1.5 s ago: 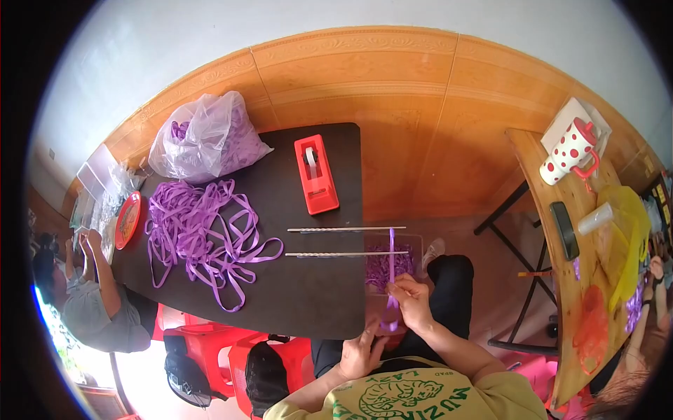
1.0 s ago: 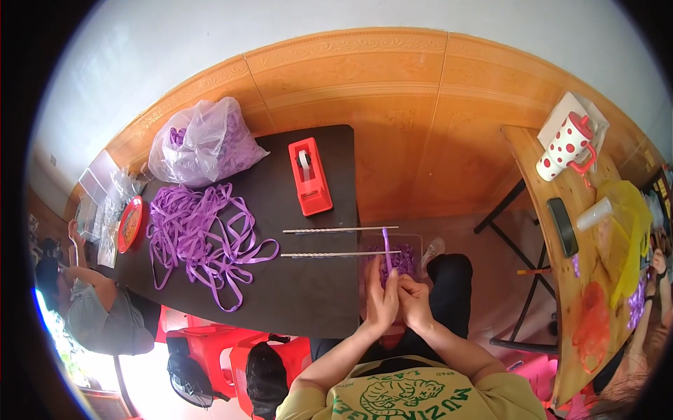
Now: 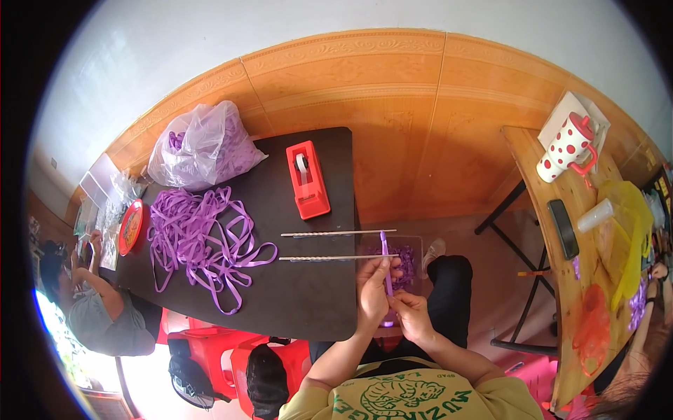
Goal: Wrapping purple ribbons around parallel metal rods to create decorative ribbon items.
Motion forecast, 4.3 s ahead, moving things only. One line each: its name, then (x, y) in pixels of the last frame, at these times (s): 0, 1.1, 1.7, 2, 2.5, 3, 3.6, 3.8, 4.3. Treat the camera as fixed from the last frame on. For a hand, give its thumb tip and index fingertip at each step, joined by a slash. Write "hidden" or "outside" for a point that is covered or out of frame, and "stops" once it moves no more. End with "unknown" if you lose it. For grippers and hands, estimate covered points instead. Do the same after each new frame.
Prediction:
left hand: (387, 261)/(391, 257) (390, 292)/(399, 289) (380, 255)/(395, 250) (365, 238)/(389, 227) (364, 237)/(383, 227) (376, 263)/(385, 252) (387, 271)/(396, 272) (390, 282)/(397, 277) (386, 293)/(397, 299)
right hand: (390, 301)/(388, 304) (392, 280)/(386, 267) (392, 298)/(387, 292) (390, 305)/(386, 298) (382, 307)/(378, 298) (390, 291)/(384, 278) (398, 332)/(393, 325) (400, 336)/(391, 330) (392, 284)/(385, 274)

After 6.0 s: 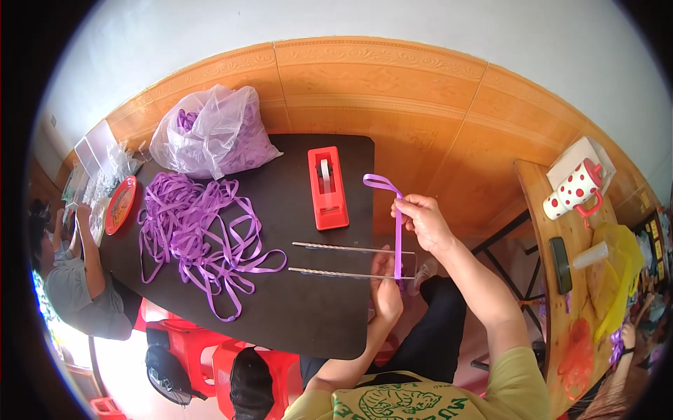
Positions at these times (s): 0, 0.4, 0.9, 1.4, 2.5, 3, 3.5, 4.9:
purple ribbon loop: (399, 233) (396, 262) (393, 272) (396, 282) (398, 248) (396, 260) stops
left hand: (391, 260)/(387, 247) (397, 253)/(396, 238) (393, 292)/(398, 286) (391, 321)/(401, 322) (390, 258)/(385, 244) (396, 256)/(395, 241) stops
right hand: (398, 199)/(396, 207) (393, 227)/(390, 233) (416, 266)/(416, 263) (400, 308)/(394, 298) (395, 228)/(396, 234) (390, 233)/(387, 239) (400, 229)/(390, 223) (388, 231)/(384, 230)

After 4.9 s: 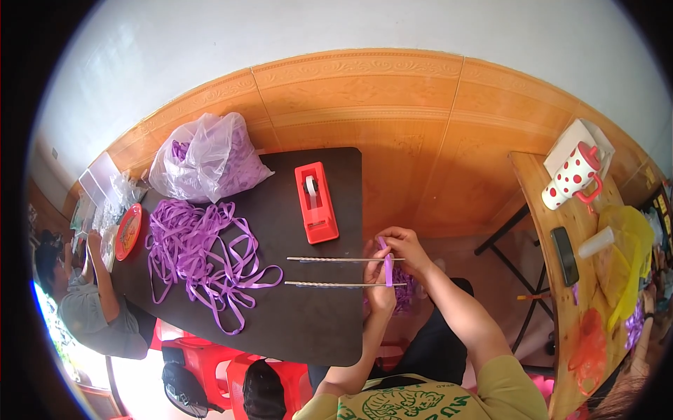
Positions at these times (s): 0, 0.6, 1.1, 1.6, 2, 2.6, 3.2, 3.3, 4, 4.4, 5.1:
purple ribbon loop: (388, 267) (389, 269) (388, 268) (387, 270) (388, 272) (388, 272) (388, 271) (389, 273) (396, 286) (396, 262) (394, 279)
left hand: (390, 262)/(386, 249) (388, 263)/(386, 253) (386, 273)/(387, 264) (388, 286)/(387, 281) (383, 287)/(386, 287) (390, 290)/(389, 287) (388, 289)/(388, 285) (384, 288)/(386, 287) (384, 287)/(392, 286) (381, 288)/(395, 276) (382, 285)/(389, 283)
right hand: (383, 239)/(378, 238) (385, 261)/(378, 261) (390, 277)/(383, 271) (406, 294)/(399, 286) (407, 294)/(403, 285) (403, 296)/(400, 289) (407, 293)/(407, 287) (409, 283)/(408, 279) (320, 202)/(325, 209) (326, 234)/(327, 238) (351, 233)/(355, 234)

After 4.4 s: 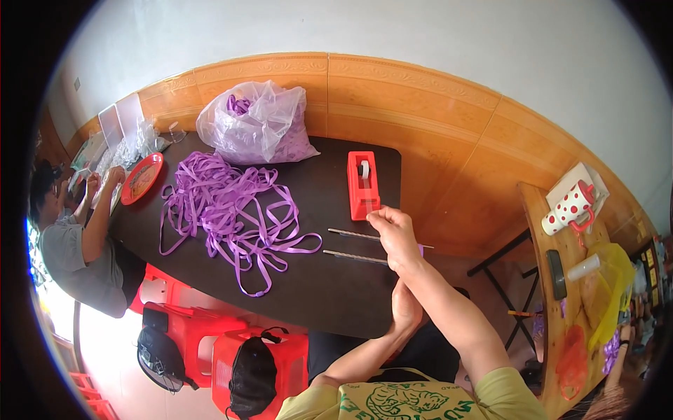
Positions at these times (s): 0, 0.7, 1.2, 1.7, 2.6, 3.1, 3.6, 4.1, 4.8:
purple ribbon loop: (421, 251) (418, 265) (416, 261) stops
left hand: (405, 273)/(418, 264) (407, 269)/(413, 268) (401, 256)/(408, 263) (403, 253)/(407, 252) (404, 255)/(406, 255) (404, 258)/(407, 256) (407, 258)/(407, 262) (405, 256)/(408, 258) (409, 269)/(409, 268)
right hand: (368, 214)/(367, 218) (385, 220)/(388, 222) (424, 255)/(426, 261) (421, 255)/(418, 259) (416, 256)/(419, 262) (417, 250)/(418, 256) (436, 246)/(420, 257) (420, 257)/(416, 259) (407, 258)/(397, 256)

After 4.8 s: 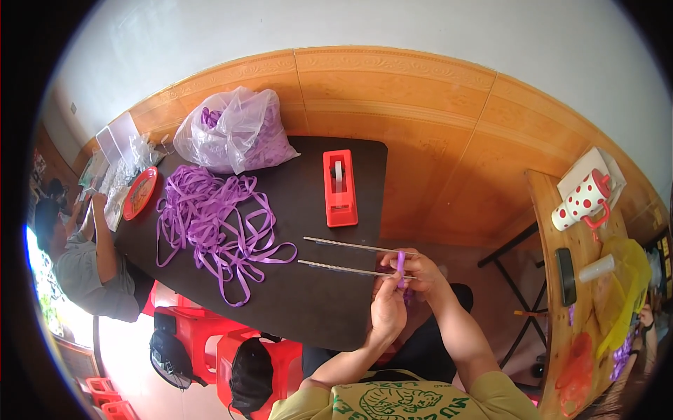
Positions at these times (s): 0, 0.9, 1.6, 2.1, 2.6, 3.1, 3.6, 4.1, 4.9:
left hand: (395, 275)/(394, 274) (400, 273)/(395, 272) (402, 274)/(400, 272) (403, 274)/(401, 273) (405, 273)/(405, 276) (405, 273)/(404, 273) (406, 272)/(404, 274) (405, 272)/(406, 266) (406, 273)/(406, 267)
right hand: (394, 262)/(384, 259) (414, 258)/(400, 259) (408, 253)/(403, 258) (398, 260)/(403, 257) (400, 248)/(397, 250) (404, 262)/(406, 262) (402, 264)/(407, 264) (408, 263)/(405, 262) (416, 257)/(413, 254)

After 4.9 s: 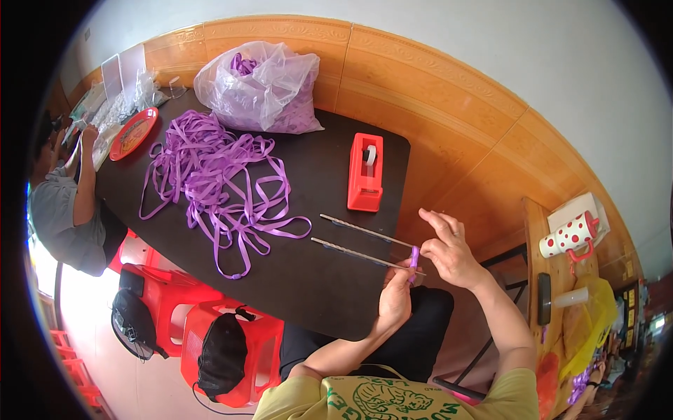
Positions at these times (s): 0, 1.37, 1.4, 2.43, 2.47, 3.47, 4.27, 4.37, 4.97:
right hand: (428, 254)/(427, 251) (425, 257)/(423, 251) (425, 257)/(423, 252) (416, 263)/(421, 260) (417, 262)/(422, 260) (433, 259)/(436, 259) (418, 255)/(419, 252) (425, 256)/(426, 253) (433, 264)/(424, 260)

